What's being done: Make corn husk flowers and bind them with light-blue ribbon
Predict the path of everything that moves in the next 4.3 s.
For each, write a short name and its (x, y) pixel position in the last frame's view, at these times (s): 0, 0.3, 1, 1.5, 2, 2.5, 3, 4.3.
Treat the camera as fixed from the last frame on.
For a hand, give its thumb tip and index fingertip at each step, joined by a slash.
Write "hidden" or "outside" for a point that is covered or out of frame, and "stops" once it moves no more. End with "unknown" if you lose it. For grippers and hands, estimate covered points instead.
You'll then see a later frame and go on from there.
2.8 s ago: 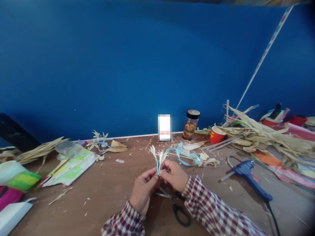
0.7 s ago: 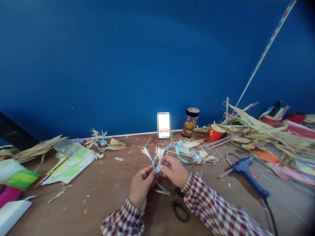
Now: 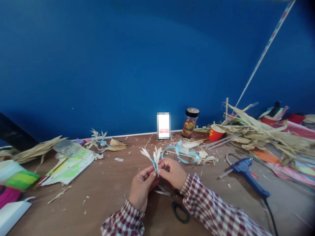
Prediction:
right hand: (159, 170)/(159, 171) (159, 170)/(159, 170) (158, 169)/(158, 170) (159, 166)/(158, 166) (160, 169)/(159, 170) (160, 170)/(159, 172) (159, 165)/(159, 170) (160, 164)/(161, 165)

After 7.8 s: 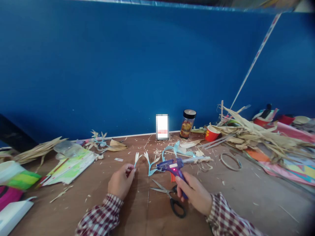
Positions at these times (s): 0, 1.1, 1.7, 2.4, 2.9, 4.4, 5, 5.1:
blue hot glue gun: (173, 170) (170, 165) (163, 172) (166, 171) (168, 169) (163, 171) (163, 174) (163, 174)
left hand: (134, 169)/(134, 169) (145, 180)/(146, 185) (147, 182)/(147, 187) (147, 182)/(147, 188) (147, 182)/(147, 187) (147, 182)/(148, 187) (147, 183)/(147, 189) (147, 183)/(147, 189)
right hand: (176, 176)/(176, 184) (173, 172)/(173, 180) (168, 176)/(172, 190) (170, 175)/(171, 189) (173, 174)/(168, 182) (168, 175)/(167, 186) (168, 179)/(170, 193) (168, 179)/(169, 193)

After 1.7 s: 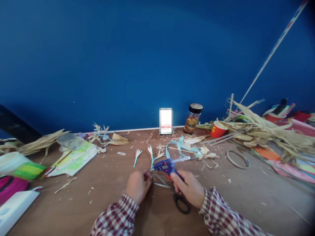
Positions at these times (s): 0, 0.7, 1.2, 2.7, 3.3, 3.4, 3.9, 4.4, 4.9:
right hand: (173, 173)/(176, 187) (174, 172)/(175, 186) (177, 170)/(172, 179) (172, 172)/(170, 183) (172, 176)/(173, 189) (172, 176)/(173, 189) (172, 176)/(177, 193) (172, 176)/(178, 193) (172, 175)/(176, 191)

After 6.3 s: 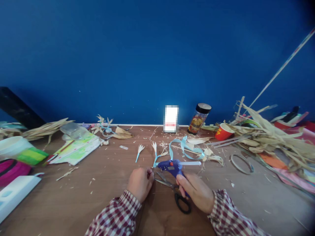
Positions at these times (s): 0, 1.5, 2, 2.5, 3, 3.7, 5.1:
corn husk flower sprig with light-blue ribbon: (157, 158) (158, 158) (158, 158) (158, 158) (160, 160) (159, 150) (167, 155)
single corn husk flower with blue stem: (139, 152) (138, 148) (179, 165) (175, 155) (164, 155) (169, 150) (176, 147)
blue hot glue gun: (173, 168) (247, 168) (249, 169) stops
left hand: (151, 174)/(152, 180) (134, 156)/(133, 160) (172, 178)/(173, 181) (152, 171)/(149, 175) (151, 172)/(151, 177) (158, 162)/(155, 157) (165, 172)/(166, 175)
right hand: (179, 174)/(177, 189) (262, 181)/(261, 177) (178, 175)/(175, 176) (173, 157)/(173, 161) (164, 157)/(162, 154) (169, 151)/(169, 150) (177, 147)/(174, 151)

